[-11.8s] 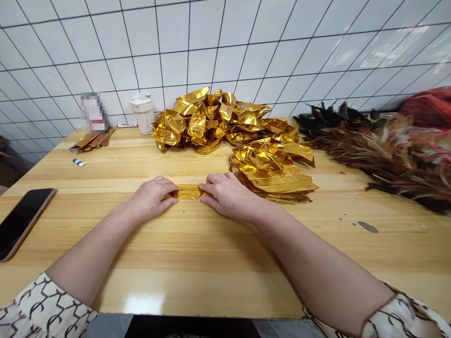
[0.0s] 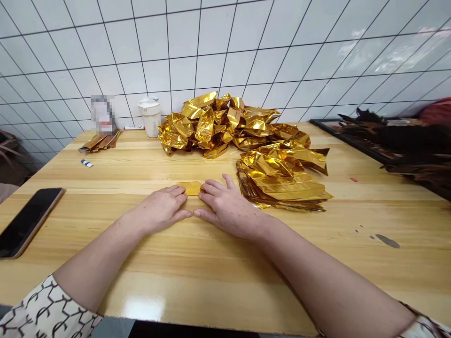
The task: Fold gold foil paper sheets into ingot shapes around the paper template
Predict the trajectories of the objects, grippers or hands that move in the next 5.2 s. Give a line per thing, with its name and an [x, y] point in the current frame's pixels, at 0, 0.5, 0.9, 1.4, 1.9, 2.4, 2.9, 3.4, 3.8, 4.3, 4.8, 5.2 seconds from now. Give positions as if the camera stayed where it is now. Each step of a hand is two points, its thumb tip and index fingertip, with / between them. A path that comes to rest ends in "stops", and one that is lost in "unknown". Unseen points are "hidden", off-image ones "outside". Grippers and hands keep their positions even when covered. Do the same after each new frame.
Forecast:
left hand: [192, 212]/[185, 207] [180, 205]/[173, 208] [179, 203]/[172, 208] [169, 204]/[161, 210] [191, 212]/[189, 189] [192, 213]/[193, 187] [192, 209]/[192, 187] [188, 211]/[184, 188] [182, 207]/[178, 189] [168, 196]/[165, 201] [166, 193]/[168, 199] [165, 191]/[166, 197]
right hand: [194, 210]/[198, 203] [202, 206]/[210, 208] [209, 202]/[219, 210] [211, 203]/[219, 209] [209, 204]/[219, 210] [182, 212]/[184, 184] [183, 215]/[188, 184] [184, 215]/[189, 186] [194, 213]/[196, 186] [209, 199]/[209, 200] [214, 194]/[213, 201] [206, 197]/[207, 196]

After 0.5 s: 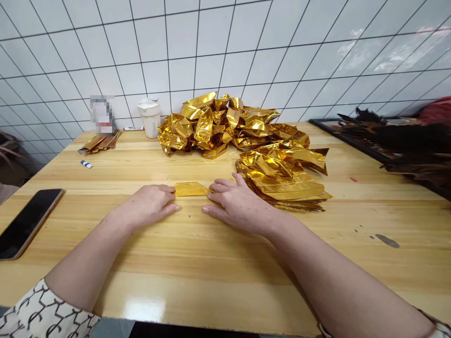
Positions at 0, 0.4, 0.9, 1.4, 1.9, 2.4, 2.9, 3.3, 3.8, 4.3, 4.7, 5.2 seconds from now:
left hand: [179, 205]/[172, 209] [178, 204]/[172, 208] [169, 205]/[161, 210] [191, 212]/[189, 190] [192, 213]/[192, 188] [192, 210]/[191, 187] [188, 211]/[183, 188] [182, 208]/[177, 190] [167, 196]/[164, 201] [165, 193]/[167, 200] [165, 192]/[165, 198] [164, 188]/[165, 194]
right hand: [202, 206]/[209, 208] [208, 202]/[219, 210] [210, 203]/[218, 209] [208, 204]/[219, 210] [181, 213]/[183, 185] [182, 215]/[188, 184] [184, 215]/[189, 186] [193, 213]/[195, 186] [208, 199]/[208, 200] [213, 195]/[212, 202] [205, 197]/[206, 196] [204, 196]/[202, 193]

